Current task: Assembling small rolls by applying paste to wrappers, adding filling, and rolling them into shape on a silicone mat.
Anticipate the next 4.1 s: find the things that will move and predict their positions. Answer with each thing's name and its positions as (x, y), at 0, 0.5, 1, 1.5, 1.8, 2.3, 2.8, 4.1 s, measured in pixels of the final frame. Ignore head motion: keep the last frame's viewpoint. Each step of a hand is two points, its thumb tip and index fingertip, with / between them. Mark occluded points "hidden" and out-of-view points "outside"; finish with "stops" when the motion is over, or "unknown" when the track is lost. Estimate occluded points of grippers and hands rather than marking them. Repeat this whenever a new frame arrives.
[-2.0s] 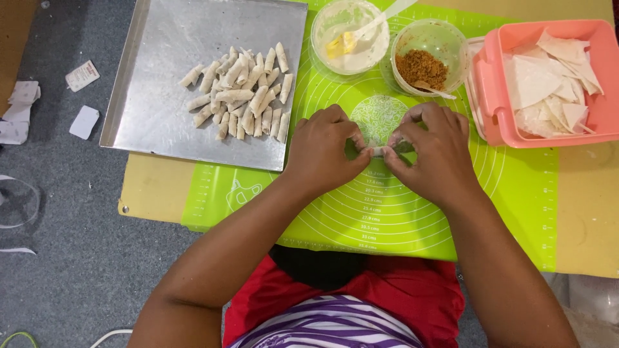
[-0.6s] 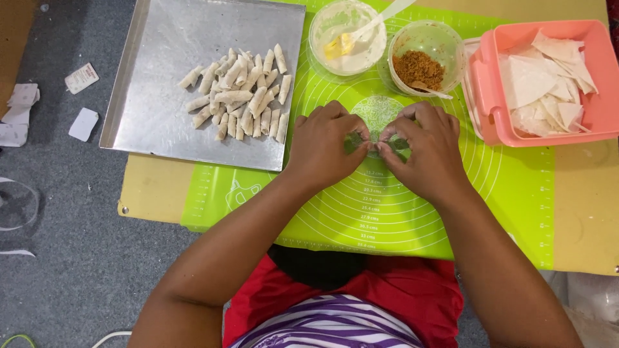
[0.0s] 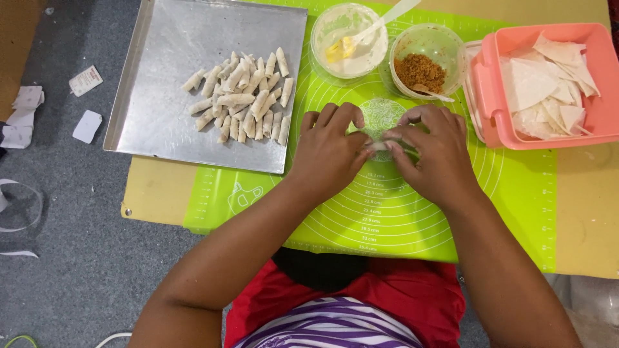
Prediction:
small rolled wrapper: (379, 146) (390, 136) (391, 142) (394, 138) (396, 137) (391, 137) (385, 139) hidden
left hand: (371, 147)/(364, 143) (380, 135)/(381, 134) (385, 144)/(389, 134) (376, 134)/(378, 128) (384, 146)/(384, 125) (376, 140)/(376, 132) (384, 144)/(381, 131) (187, 74)/(183, 62)
right hand: (392, 143)/(389, 138) (393, 137)/(395, 130) (397, 139)/(398, 133) (389, 148)/(393, 133) (390, 141)/(396, 131) (389, 138)/(391, 125) (391, 137)/(391, 132) (317, 130)/(311, 122)

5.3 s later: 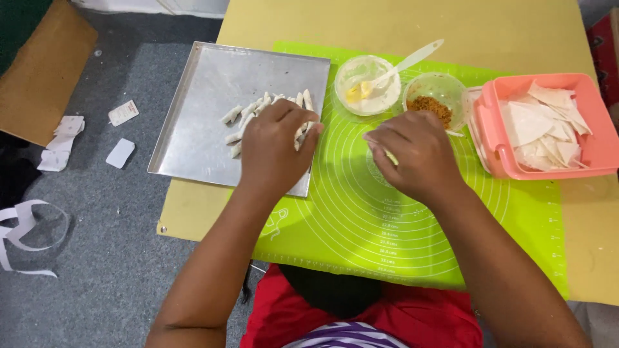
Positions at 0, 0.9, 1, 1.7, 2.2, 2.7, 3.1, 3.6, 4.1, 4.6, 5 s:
triangular white wrapper: hidden (540, 136) (537, 139) (557, 104) (404, 149) (400, 165) (393, 171) stops
clear plastic cup of white paste: (368, 86) (368, 86) (368, 86) (368, 86) (368, 86) (368, 86) (368, 86) (370, 86) (371, 79) (396, 125) (382, 109)
pastry brush with yellow bristles: (395, 71) (395, 71) (395, 71) (395, 71) (395, 71) (395, 71) (395, 71) (395, 71) (407, 68) (463, 130) (481, 126)
left hand: (315, 125)/(316, 118) (503, 193)/(518, 149) (503, 193)/(520, 146) (514, 163)/(513, 131) (398, 135)/(409, 132) (393, 146)/(399, 140) (366, 124)/(359, 102) (353, 93)/(335, 85) (344, 84)/(337, 67) (372, 112)/(379, 91) (354, 102)/(359, 82)
right hand: (373, 143)/(370, 139) (526, 151)/(529, 128) (525, 141)/(533, 129) (579, 109)/(569, 109) (453, 137)/(448, 133) (416, 165)/(413, 169) (423, 169)/(417, 163) (424, 173)/(415, 163) (430, 163)/(420, 133) (497, 126)/(487, 127) (521, 116)/(510, 125)

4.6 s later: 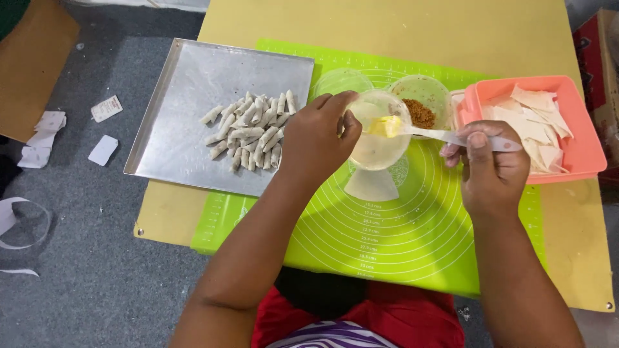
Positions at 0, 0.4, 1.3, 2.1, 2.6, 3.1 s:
clear plastic cup of white paste: (375, 130) (360, 114) (345, 90) stops
pastry brush with yellow bristles: (443, 135) (461, 131) (450, 137) (427, 140) (423, 140) (433, 138)
left hand: (348, 118)/(354, 96) (329, 107)/(334, 86) (328, 104)/(316, 91) (362, 169)/(341, 166) stops
right hand: (472, 135)/(463, 135) (496, 125)/(485, 134) (480, 124)/(469, 129) (446, 131)/(437, 134) (445, 132)/(435, 133) (454, 130)/(443, 134)

